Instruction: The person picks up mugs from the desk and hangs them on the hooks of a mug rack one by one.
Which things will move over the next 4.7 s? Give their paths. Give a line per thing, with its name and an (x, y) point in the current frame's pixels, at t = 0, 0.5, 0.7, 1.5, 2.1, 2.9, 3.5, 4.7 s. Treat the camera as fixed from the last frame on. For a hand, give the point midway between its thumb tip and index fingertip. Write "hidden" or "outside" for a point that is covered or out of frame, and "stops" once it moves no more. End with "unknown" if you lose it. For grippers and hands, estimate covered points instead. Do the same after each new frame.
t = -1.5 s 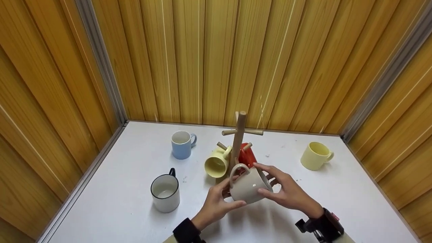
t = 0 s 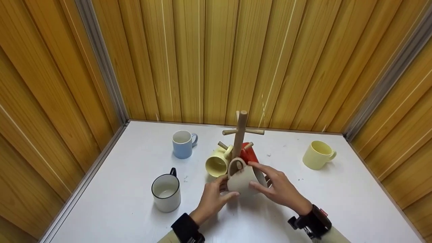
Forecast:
left hand: (239, 186) (237, 185) (237, 185) (232, 184) (231, 184) (231, 183) (227, 176) (243, 157)
right hand: (254, 176) (252, 174) (251, 174) (249, 176) (248, 177) (249, 177) (249, 179) (262, 156)

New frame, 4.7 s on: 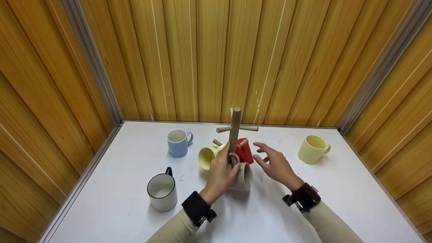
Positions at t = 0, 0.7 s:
right hand: (257, 153) (246, 142)

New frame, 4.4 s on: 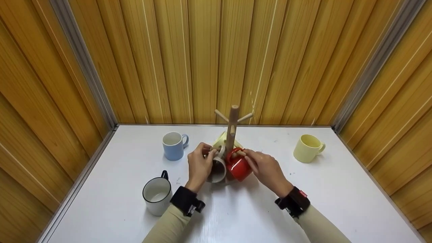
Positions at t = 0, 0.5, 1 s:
right hand: (248, 157) (248, 158) (259, 145)

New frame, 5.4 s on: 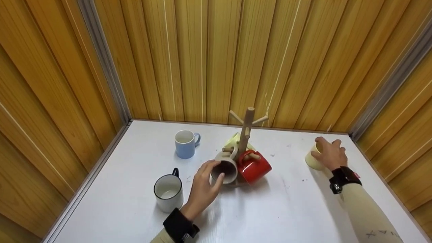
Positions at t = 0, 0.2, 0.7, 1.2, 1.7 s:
pale yellow mug: (317, 156) (316, 156) (312, 153) (307, 148) (303, 145)
right hand: (318, 149) (317, 148) (313, 146) (309, 142) (305, 141)

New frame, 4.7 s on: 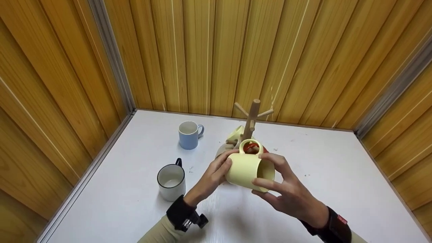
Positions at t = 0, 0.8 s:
pale yellow mug: (249, 171) (247, 162)
right hand: (257, 191) (262, 179)

